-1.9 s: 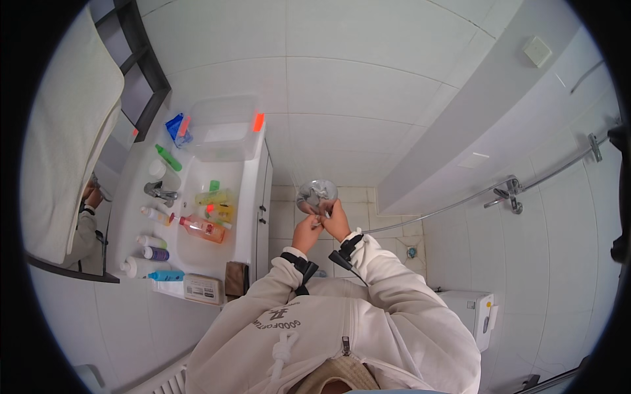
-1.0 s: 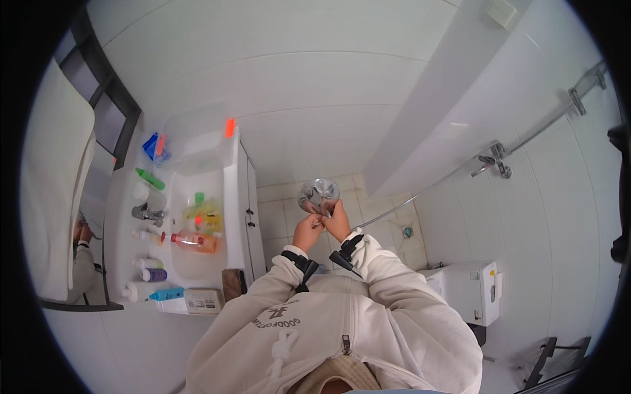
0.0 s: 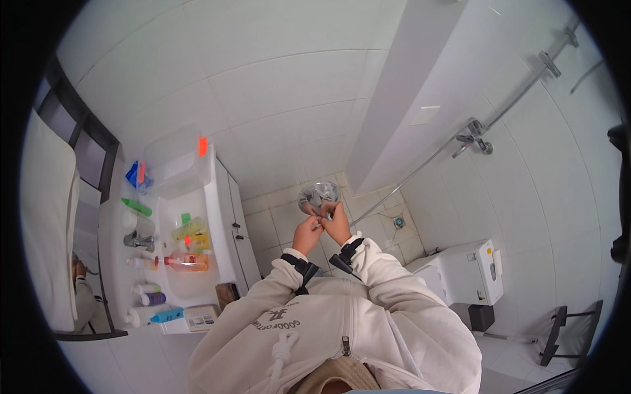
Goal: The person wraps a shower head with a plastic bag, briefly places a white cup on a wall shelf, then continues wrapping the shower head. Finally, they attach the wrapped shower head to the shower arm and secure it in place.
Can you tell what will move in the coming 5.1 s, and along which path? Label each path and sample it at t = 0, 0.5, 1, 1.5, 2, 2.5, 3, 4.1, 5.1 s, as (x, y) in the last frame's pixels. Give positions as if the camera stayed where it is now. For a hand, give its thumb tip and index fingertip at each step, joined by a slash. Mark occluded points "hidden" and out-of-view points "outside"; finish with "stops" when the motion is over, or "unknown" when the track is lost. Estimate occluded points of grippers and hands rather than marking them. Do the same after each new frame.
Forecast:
chrome handheld shower head: (319, 196) (328, 191) (326, 189) (332, 187) (339, 185) (347, 181) (359, 183) (380, 193) (396, 198)
left hand: (323, 226)/(320, 221) (328, 219)/(326, 213) (326, 215)/(324, 209) (331, 216)/(328, 209) (334, 212)/(333, 204) (342, 208)/(340, 200) (351, 210)/(350, 202) (367, 217)/(368, 209) (380, 220)/(381, 212)
right hand: (318, 219)/(327, 206) (326, 211)/(335, 200) (327, 206)/(333, 192) (331, 206)/(340, 193) (335, 202)/(344, 191) (343, 199)/(352, 185) (352, 201)/(364, 190) (370, 208)/(383, 199) (384, 212)/(398, 205)

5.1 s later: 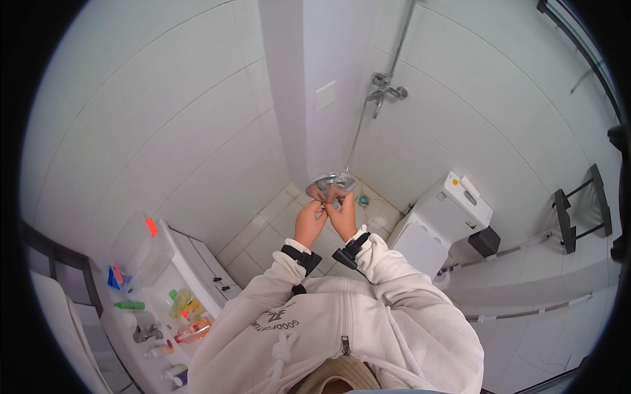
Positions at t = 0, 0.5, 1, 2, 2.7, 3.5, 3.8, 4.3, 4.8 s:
chrome handheld shower head: (330, 185) (340, 185) (347, 186) (361, 187) (370, 191) (379, 194) (385, 195) (395, 197) (400, 199)
left hand: (327, 212)/(324, 205) (333, 211)/(332, 204) (339, 211)/(337, 204) (349, 210)/(349, 204) (357, 213)/(356, 207) (364, 215)/(366, 207) (370, 216)/(370, 209) (377, 218)/(377, 212) (381, 219)/(381, 215)
right hand: (326, 203)/(335, 190) (336, 201)/(347, 189) (341, 202)/(351, 192) (351, 203)/(365, 194) (360, 206)/(373, 197) (367, 208)/(382, 200) (372, 210)/(386, 203) (377, 210)/(392, 207) (380, 213)/(391, 209)

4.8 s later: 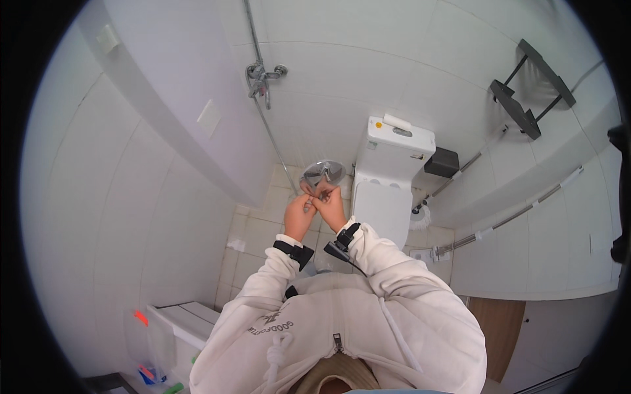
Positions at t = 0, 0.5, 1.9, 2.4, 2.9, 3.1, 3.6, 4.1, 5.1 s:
chrome handheld shower head: (323, 175) (324, 173) (309, 162) (316, 158) (314, 161) (312, 163) (307, 173) (303, 177) (307, 174)
white paper roll: (397, 122) (397, 122) (397, 122) (397, 122) (397, 122) (397, 122) (395, 124) (393, 127) (410, 112)
left hand: (314, 205)/(312, 200) (313, 202)/(311, 196) (309, 186)/(304, 180) (320, 178)/(312, 175) (318, 179)/(311, 175) (318, 180)/(310, 176) (315, 185)/(306, 177) stops
right hand: (311, 198)/(321, 189) (308, 195)/(321, 186) (315, 190)/(326, 182) (364, 175)/(369, 169) (401, 144)/(404, 140) (402, 136)/(403, 131) (401, 131)/(400, 124) (398, 135)/(398, 125) (412, 124)/(416, 113)

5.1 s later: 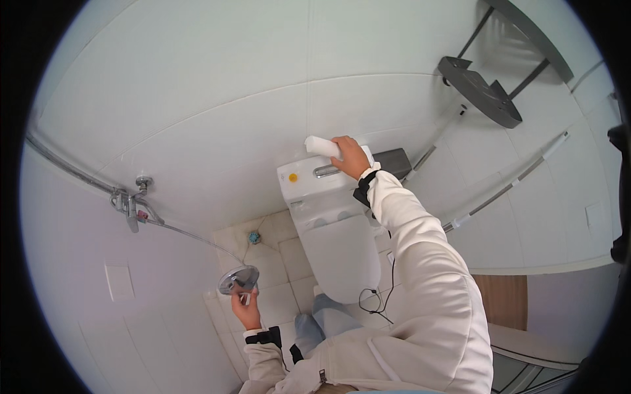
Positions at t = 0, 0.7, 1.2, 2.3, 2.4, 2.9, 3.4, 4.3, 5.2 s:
chrome handheld shower head: (240, 280) (243, 258) (243, 253) (241, 250) (242, 252) (243, 257) (242, 256) (237, 264) (237, 269)
white paper roll: (324, 148) (446, 79) (525, 6) outside outside outside outside stops
left hand: (254, 292)/(239, 283) (255, 275)/(244, 271) (255, 270)/(246, 269) (248, 266)/(242, 261) (250, 266)/(243, 262) (252, 274)/(242, 268) (256, 275)/(245, 272) (250, 280)/(239, 280) (251, 291)/(241, 289)
right hand: (333, 159)/(334, 141) (441, 103)/(455, 84) (519, 14)/(531, 8) outside outside outside/(523, 1) (442, 105)/(461, 71) (264, 280)/(262, 267) (249, 291)/(249, 283)

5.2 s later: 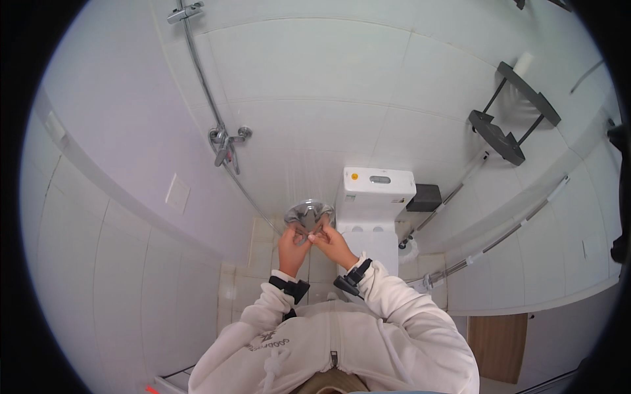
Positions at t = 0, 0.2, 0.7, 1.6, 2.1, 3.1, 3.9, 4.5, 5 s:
chrome handheld shower head: (309, 216) (309, 221) (311, 228) (327, 237) (324, 245) (341, 254) (351, 260) (359, 264) (368, 270)
left hand: (312, 237)/(305, 232) (311, 241)/(305, 238) (311, 250)/(305, 246) (324, 259)/(319, 252) (322, 266)/(316, 261) (339, 274)/(333, 269) (346, 281)/(339, 273) (352, 283)/(346, 276) (360, 290)/(354, 283)
right hand: (311, 237)/(311, 232) (311, 242)/(311, 237) (310, 252)/(310, 245) (321, 259)/(324, 254) (318, 268)/(321, 261) (335, 276)/(336, 270) (341, 283)/(343, 276) (349, 285)/(352, 278) (355, 291)/(359, 285)

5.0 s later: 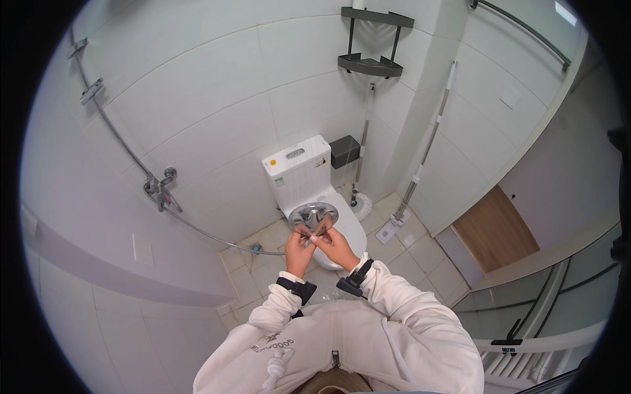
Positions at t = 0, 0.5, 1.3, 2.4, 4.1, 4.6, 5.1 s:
chrome handheld shower head: (314, 218) (319, 219) (332, 218) (345, 218) (365, 222) (367, 222) (370, 223)
left hand: (318, 238)/(310, 235) (322, 240)/(314, 236) (334, 239)/(326, 235) (345, 240)/(337, 234) (360, 244)/(354, 237) stops
right hand: (313, 240)/(314, 234) (318, 241)/(319, 236) (328, 239)/(330, 234) (340, 239)/(342, 233) (357, 242)/(359, 238) stops

